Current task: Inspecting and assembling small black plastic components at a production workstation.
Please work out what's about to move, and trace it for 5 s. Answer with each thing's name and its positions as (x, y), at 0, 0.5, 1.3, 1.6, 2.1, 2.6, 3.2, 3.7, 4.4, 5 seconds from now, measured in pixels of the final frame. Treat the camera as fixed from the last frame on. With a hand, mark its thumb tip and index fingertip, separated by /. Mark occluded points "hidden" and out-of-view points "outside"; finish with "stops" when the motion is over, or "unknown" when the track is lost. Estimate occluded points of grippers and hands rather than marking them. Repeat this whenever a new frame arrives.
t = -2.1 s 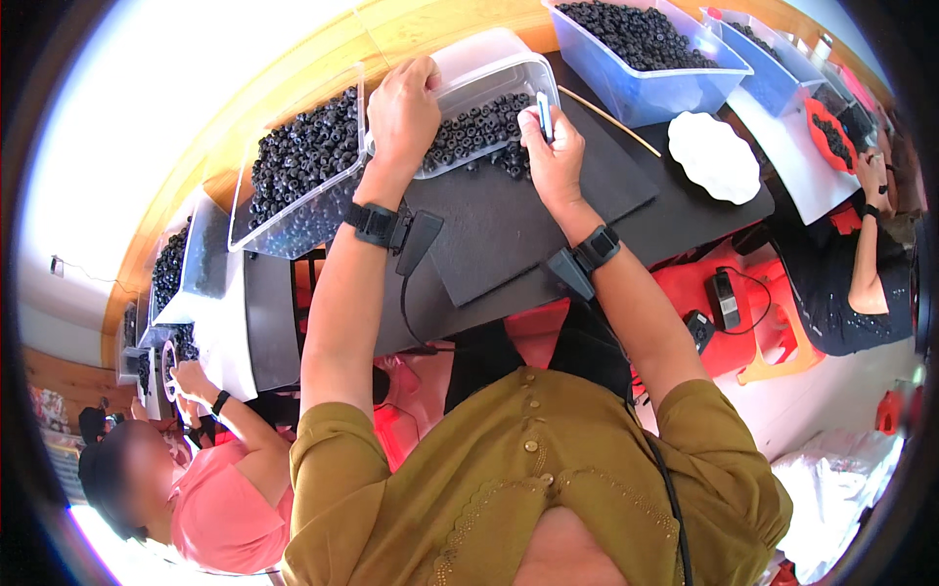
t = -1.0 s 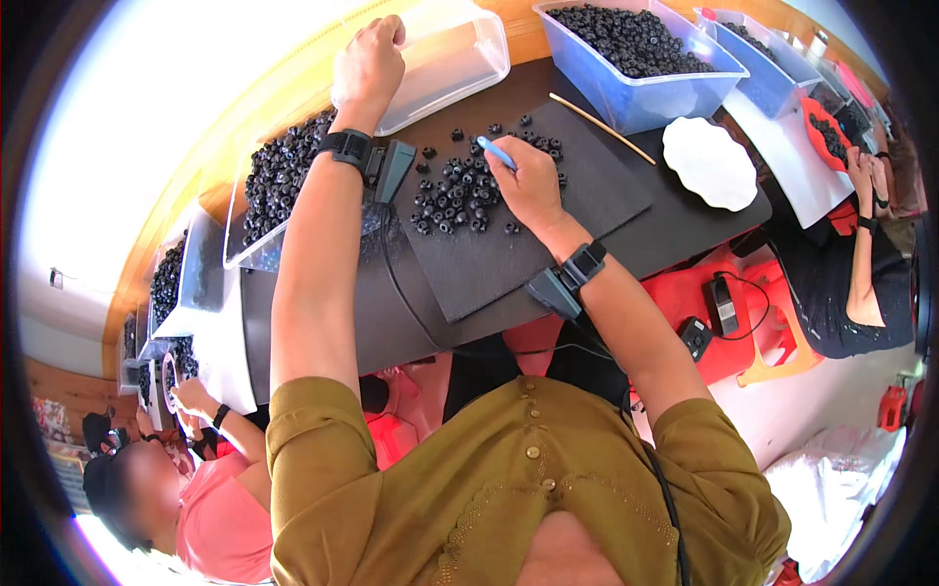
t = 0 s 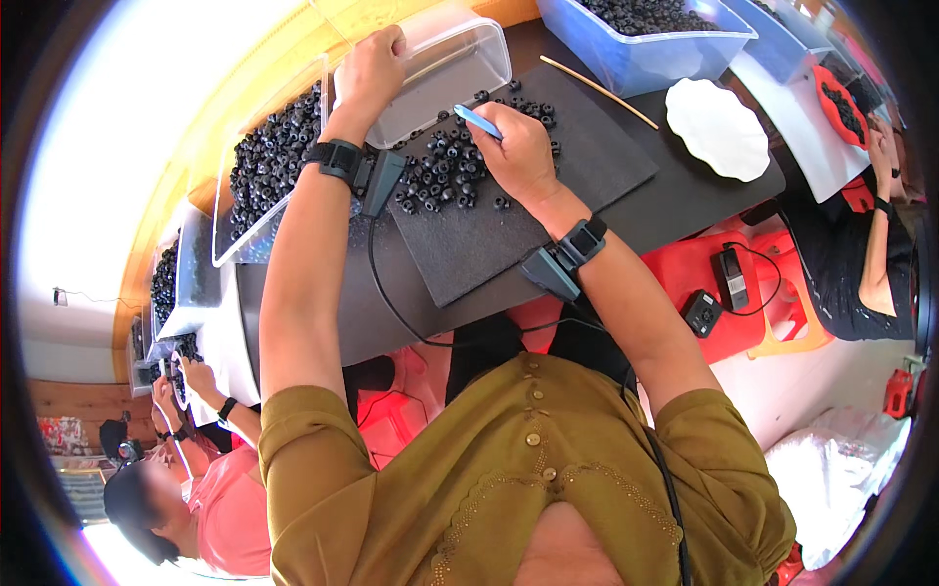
small clear plastic tub: (437, 79) (434, 72) (417, 67) stops
light blue craft knife: (478, 122) (486, 118) (487, 120) (483, 122) (483, 123) (493, 115) (496, 115) (495, 114) (508, 106) (527, 96)
left hand: (397, 53)/(395, 52) (399, 49)/(393, 34) (420, 124)/(415, 116) (424, 129)/(420, 120) (426, 121)/(427, 111) (452, 104)/(443, 100) (468, 108)/(466, 103) (469, 104)/(468, 98) (496, 81)/(497, 69) (513, 108)/(514, 104)
right hand: (474, 123)/(477, 121) (475, 116)/(482, 118) (477, 122)/(481, 122) (475, 122)/(481, 124) (475, 121)/(481, 124) (484, 117)/(489, 119) (486, 115)/(491, 118) (485, 116)/(491, 119) (493, 107)/(499, 111) (508, 93)/(513, 103)

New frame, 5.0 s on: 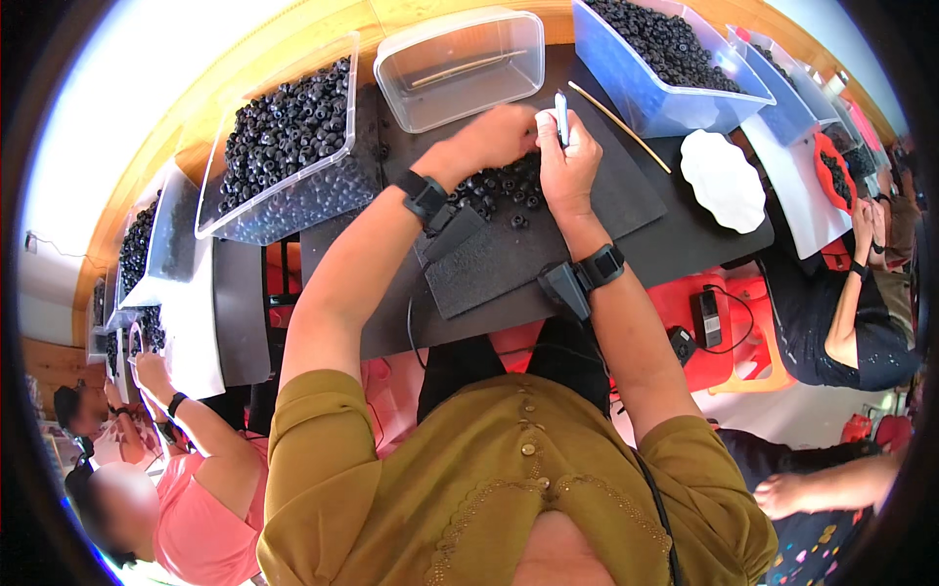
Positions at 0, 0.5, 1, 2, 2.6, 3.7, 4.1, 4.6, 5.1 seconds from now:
small clear plastic tub: (461, 67) (470, 71) (471, 78) (424, 143) stops
light blue craft knife: (562, 120) (569, 117) (558, 119) (595, 157) (587, 166) (506, 122) (512, 125) (520, 129) hidden
small black plastic ring component: hidden hidden hidden hidden (470, 205) (443, 168) (445, 168) (467, 170) (470, 163)
left hand: (540, 128)/(540, 123) (439, 43)/(449, 26) (427, 55)/(447, 30) (453, 286)/(465, 259) (475, 217)/(475, 197) (422, 169)/(442, 151) (428, 172)/(441, 155) (448, 167)/(464, 154) (448, 165)/(465, 155)
right hand: (545, 113)/(546, 124) (548, 112)/(549, 123) (542, 114)/(544, 124) (580, 155)/(586, 154) (571, 161)/(579, 163) (510, 137)/(501, 134) (516, 134)/(509, 130) (516, 135)/(523, 128) (513, 136)/(518, 132)

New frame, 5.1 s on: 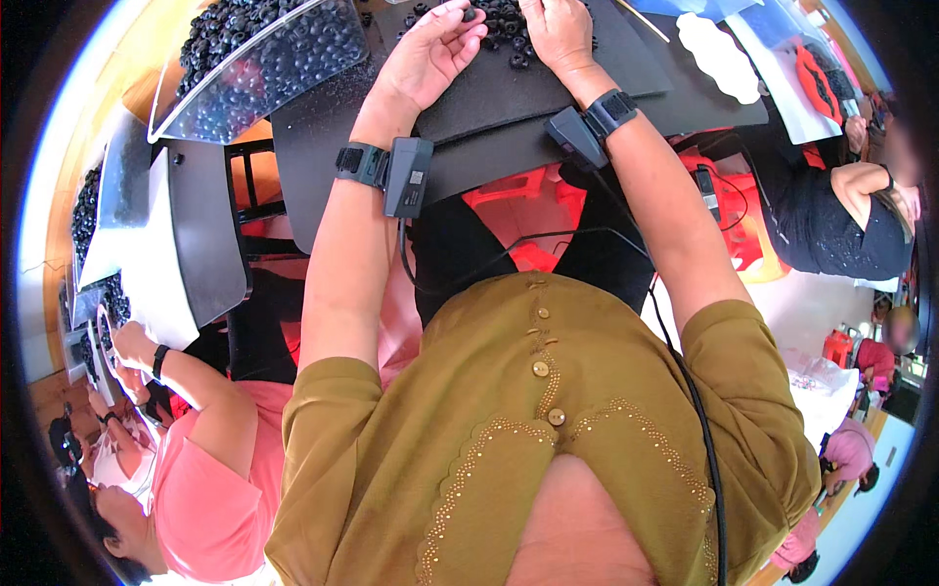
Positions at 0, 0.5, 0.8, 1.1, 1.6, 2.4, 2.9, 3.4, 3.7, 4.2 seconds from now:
light blue craft knife: hidden hidden hidden hidden hidden hidden outside outside (489, 9) (481, 18)
small black plastic ring component: (469, 15) (464, 16) (443, 49) (441, 71) (467, 106) (473, 85) (448, 14) stops
left hand: (443, 20)/(460, 11) (441, 19)/(458, 10) (439, 20)/(452, 7) (443, 27)/(456, 14) (420, 11)/(432, 2) (478, 93)/(482, 77) (437, 15)/outside (429, 14)/outside stops
right hand: outside outside outside outside outside outside outside (498, 9)/(496, 3) (493, 17)/(492, 8) (489, 25)/(486, 16)

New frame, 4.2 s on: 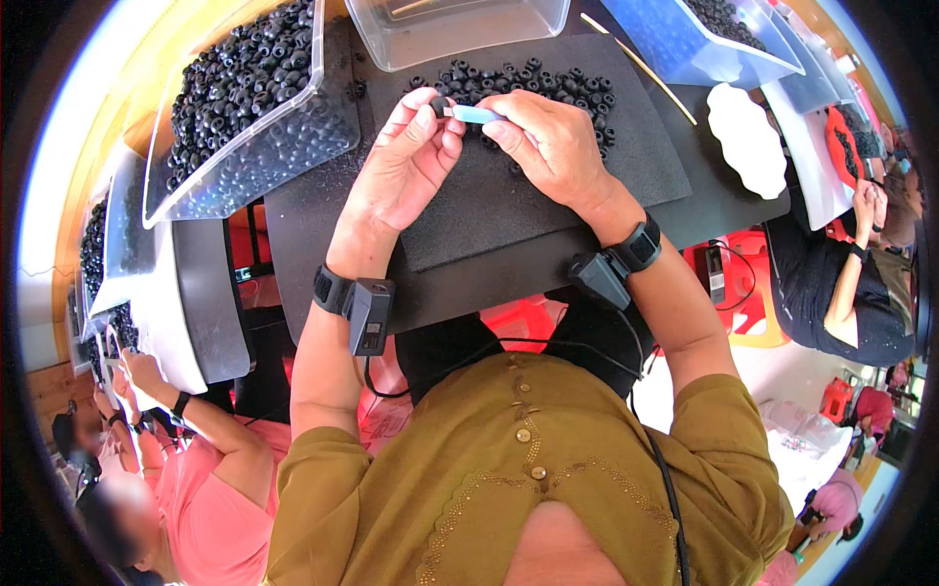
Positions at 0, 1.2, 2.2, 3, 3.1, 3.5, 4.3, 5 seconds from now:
light blue craft knife: (478, 116) (508, 67) (494, 149) (485, 114) (486, 114) (487, 98) (536, 60) (500, 91)
small black plastic ring component: (440, 107) (440, 110) (473, 117) (447, 105) (446, 105) (451, 112) hidden hidden
small black plastic ring component: (515, 168) (515, 168) (515, 168) (515, 168) (515, 168) (515, 168) (525, 163) (432, 105)
left hand: (415, 113)/(429, 89) (418, 112)/(435, 100) (438, 117)/(460, 111) (421, 107)/(433, 95) (420, 108)/(434, 95) (427, 113)/(439, 102) (510, 164)/(506, 150) (410, 113)/(422, 90)
right hand: (487, 128)/(485, 111) (512, 82)/(511, 79) (493, 138)/(488, 120) (488, 130)/(498, 117) (489, 127)/(497, 113) (495, 112)/(504, 103) (534, 73)/(538, 69) (496, 105)/(503, 87)

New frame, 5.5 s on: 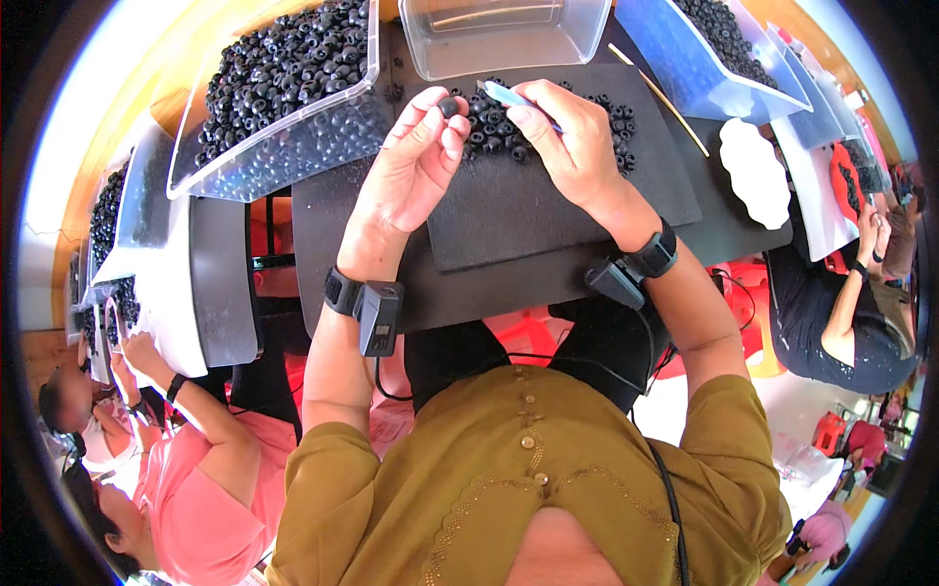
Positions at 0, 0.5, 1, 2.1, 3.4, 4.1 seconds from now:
light blue craft knife: (509, 98) (491, 121) (492, 120) (512, 109) (530, 104) (522, 103)
small black plastic ring component: (448, 107) (451, 108) (455, 110) (487, 125) (458, 118) hidden
left hand: (427, 114)/(442, 90) (426, 114)/(440, 94) (433, 115)/(446, 100) (460, 124)/(469, 124) (432, 123)/(432, 104) (441, 152)/(441, 126)
right hand: (510, 114)/(515, 100) (493, 136)/(500, 118) (495, 134)/(504, 118) (492, 128)/(484, 111) (509, 106)/(517, 96) (509, 111)/(517, 102)

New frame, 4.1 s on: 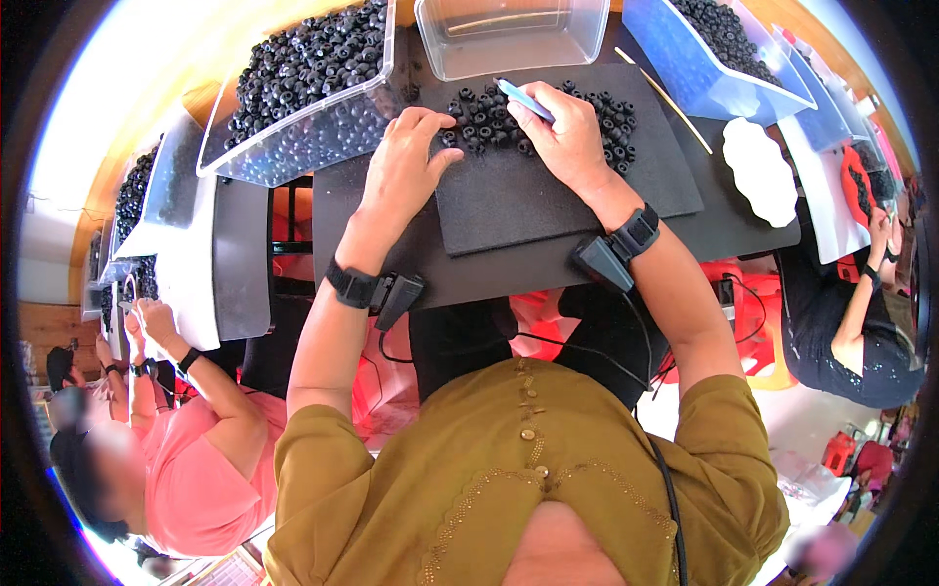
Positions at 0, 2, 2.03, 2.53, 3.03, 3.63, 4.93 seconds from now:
light blue craft knife: (525, 101) (519, 123) (519, 124) (522, 91) (504, 111) (488, 136) (482, 134)
small black plastic ring component: (449, 139) (488, 143) (488, 144) (455, 126) (452, 124) stops
left hand: (451, 147)/(450, 122) (474, 150)/(477, 134) (474, 151)/(476, 135) (439, 124)/(457, 119) (431, 124)/(447, 111) (419, 128)/(435, 109) (429, 128)/(437, 119)
right hand: (513, 108)/(520, 100) (490, 147)/(493, 132) (489, 148)/(492, 134) (515, 108)/(501, 107) (504, 121)/(499, 115) (490, 149)/(496, 134) (488, 143)/(493, 129)

